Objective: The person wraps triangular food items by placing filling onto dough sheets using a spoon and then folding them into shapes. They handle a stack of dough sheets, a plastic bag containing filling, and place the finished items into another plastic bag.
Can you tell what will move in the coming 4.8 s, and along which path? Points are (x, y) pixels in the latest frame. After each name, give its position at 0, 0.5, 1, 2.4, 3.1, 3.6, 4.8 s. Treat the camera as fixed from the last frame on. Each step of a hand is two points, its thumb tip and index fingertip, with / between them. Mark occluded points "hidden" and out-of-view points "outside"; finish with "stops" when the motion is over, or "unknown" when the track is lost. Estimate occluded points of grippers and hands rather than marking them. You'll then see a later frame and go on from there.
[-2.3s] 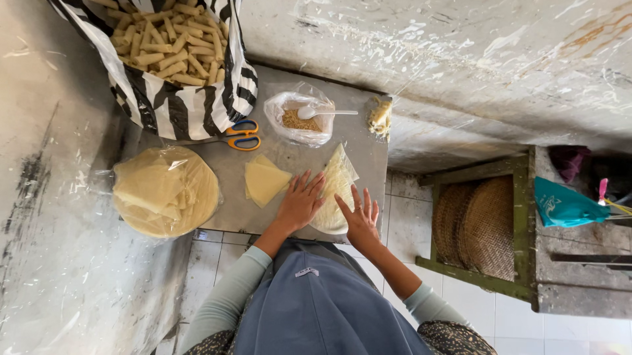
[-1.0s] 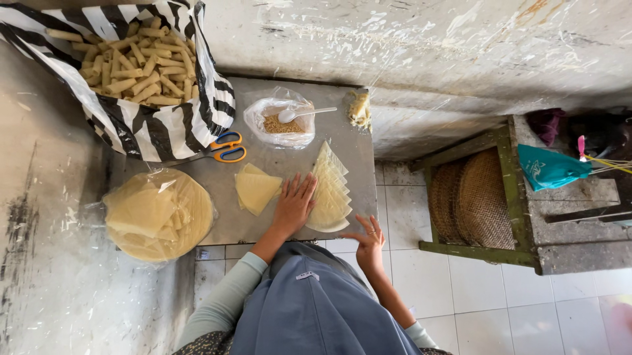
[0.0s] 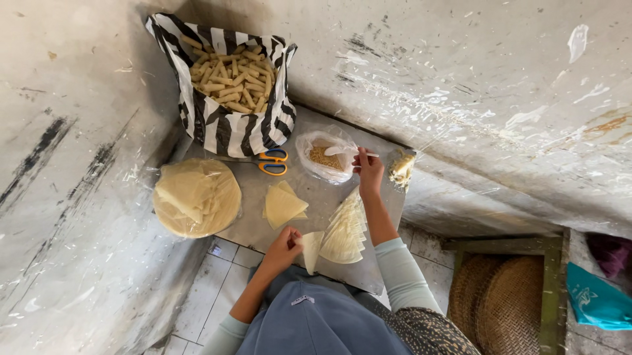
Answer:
white plastic spoon: (346, 151) (342, 151) (352, 154) (322, 223) (344, 156) (333, 165) (333, 165)
pale dough wrapper: (312, 248) (312, 212) (316, 217) (317, 207) (317, 214) (315, 213) (312, 221)
left hand: (303, 247)/(300, 238) (305, 221)/(300, 211) (302, 223)/(295, 211) (300, 214)/(294, 202) (306, 225)/(300, 209) (308, 230)/(311, 218) (311, 230)/(307, 230)
right hand: (360, 151)/(358, 150) (354, 153)/(355, 151) (366, 154)/(365, 154) (341, 229)/(341, 222) (356, 173)/(374, 161) (326, 219)/(332, 211) (323, 231)/(321, 226)

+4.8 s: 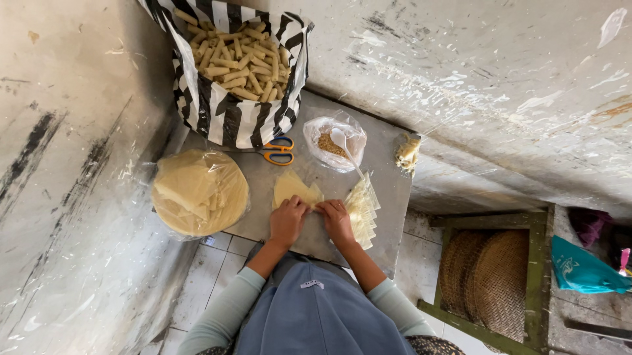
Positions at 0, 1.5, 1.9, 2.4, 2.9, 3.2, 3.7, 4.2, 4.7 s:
white plastic spoon: (346, 150) (346, 150) (346, 150) (346, 150) (346, 150) (346, 150) (332, 144) (330, 151) (341, 153)
small stack of yellow triangular dough sheets: (289, 186) (289, 186) (300, 189) (290, 187) (234, 179) stops
pale dough wrapper: (313, 202) (322, 199) (319, 188) (314, 169) (213, 40) stops
pale dough wrapper: hidden hidden hidden hidden hidden (344, 225) (340, 220) (279, 195) (294, 190)
left hand: (310, 211)/(306, 211) (303, 198)/(288, 183) (302, 197)/(283, 184) (289, 195)/(280, 181) (330, 221)/(317, 216) (333, 229)/(327, 222) (332, 229)/(325, 223) (267, 199)/(263, 199) (280, 193)/(277, 191)
right hand: (322, 211)/(320, 206) (328, 219)/(321, 198) (329, 194)/(321, 169) (323, 171)/(332, 163) (318, 108)/(322, 102) (338, 160)/(345, 147) (341, 146)/(342, 139) (350, 145)/(346, 144) (373, 157)/(365, 154)

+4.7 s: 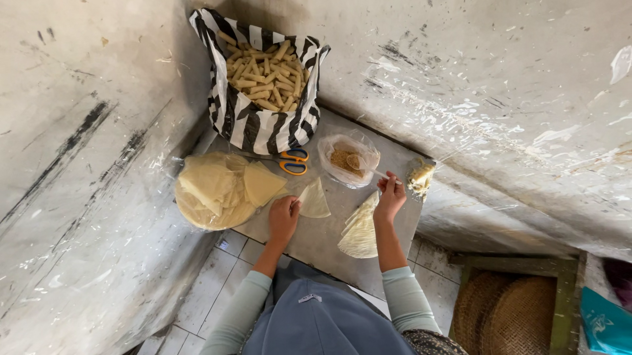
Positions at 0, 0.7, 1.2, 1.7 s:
white plastic spoon: (367, 169) (332, 198) stops
right hand: (394, 177)/(387, 173) (355, 207)/(349, 203) stops

